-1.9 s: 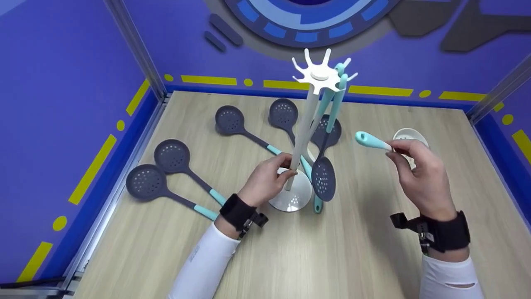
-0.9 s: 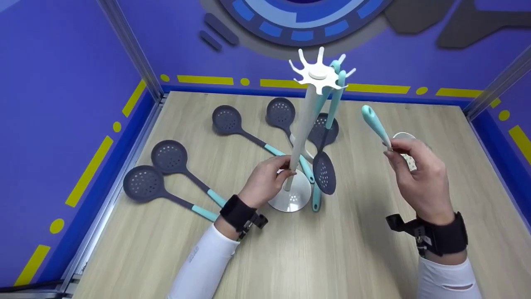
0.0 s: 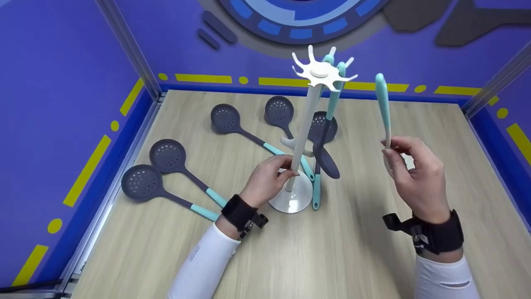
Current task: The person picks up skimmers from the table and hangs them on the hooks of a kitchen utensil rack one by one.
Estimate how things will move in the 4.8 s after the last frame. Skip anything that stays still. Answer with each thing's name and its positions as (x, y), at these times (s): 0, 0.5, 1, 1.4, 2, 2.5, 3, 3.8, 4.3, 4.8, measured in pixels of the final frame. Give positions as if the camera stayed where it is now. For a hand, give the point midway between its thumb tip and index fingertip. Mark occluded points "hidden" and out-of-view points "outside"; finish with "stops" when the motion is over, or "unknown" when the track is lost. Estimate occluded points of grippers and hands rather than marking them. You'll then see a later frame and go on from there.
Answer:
white skimmer with teal handle: (387, 135) (383, 133) (381, 132) (375, 132) (371, 134) (361, 137) (355, 138) (347, 141) (341, 140) (334, 138)
right hand: (387, 148) (383, 150) (380, 150) (376, 151) (372, 153) (362, 156) (353, 160) (344, 166) (335, 168) (327, 165)

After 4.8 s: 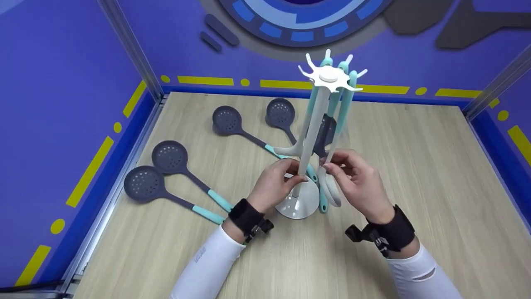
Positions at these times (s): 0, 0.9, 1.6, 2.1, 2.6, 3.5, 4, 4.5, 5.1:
right hand: (329, 166) (322, 158) (322, 157) (323, 156) (325, 156) (340, 146) (351, 135) (344, 131) (342, 133)

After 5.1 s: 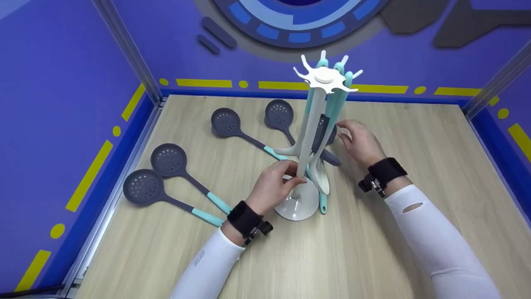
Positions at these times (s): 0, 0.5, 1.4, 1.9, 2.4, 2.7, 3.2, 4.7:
dark gray skimmer with teal handle: (323, 200) (323, 200) (325, 165) (332, 166) (343, 165) stops
right hand: (341, 133) (341, 132) (343, 130) (362, 131) (378, 137) (380, 139) (384, 139) (350, 165)

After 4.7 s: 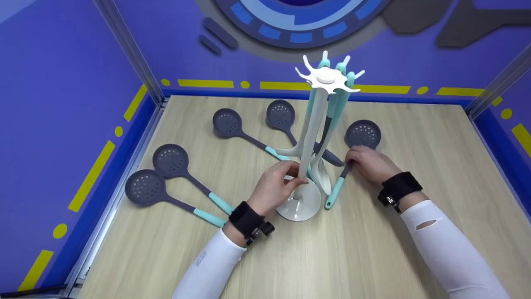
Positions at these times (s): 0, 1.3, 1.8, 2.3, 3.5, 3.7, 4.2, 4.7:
dark gray skimmer with teal handle: (348, 168) (386, 125) (395, 123) (381, 127) (374, 130) (371, 131) (366, 132) (361, 134)
right hand: (351, 165) (381, 138) (385, 136) (375, 141) (370, 145) (368, 145) (363, 148) (359, 150)

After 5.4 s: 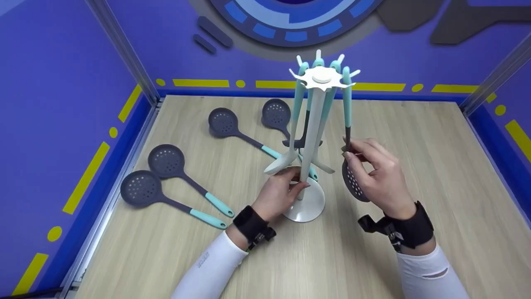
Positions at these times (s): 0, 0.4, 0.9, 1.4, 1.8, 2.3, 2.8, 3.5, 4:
dark gray skimmer with teal handle: (348, 135) (345, 137) (342, 138) (340, 139) stops
right hand: (347, 152) (343, 154) (340, 157) (337, 159) (337, 160) (337, 159) (337, 158) (337, 157) (339, 155)

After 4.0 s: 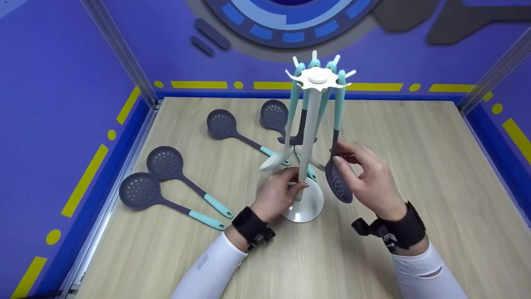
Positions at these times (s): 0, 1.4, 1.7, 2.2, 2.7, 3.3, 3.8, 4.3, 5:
dark gray skimmer with teal handle: (173, 205) (173, 205) (173, 205) (173, 205) (176, 206) (178, 206) (176, 195) (193, 187) (251, 181)
left hand: (308, 181) (253, 192) (206, 188) (166, 199) (170, 205) (171, 201) (171, 197) (189, 192) (245, 194)
right hand: (337, 155) (347, 149) (349, 148) (348, 149) (351, 149) stops

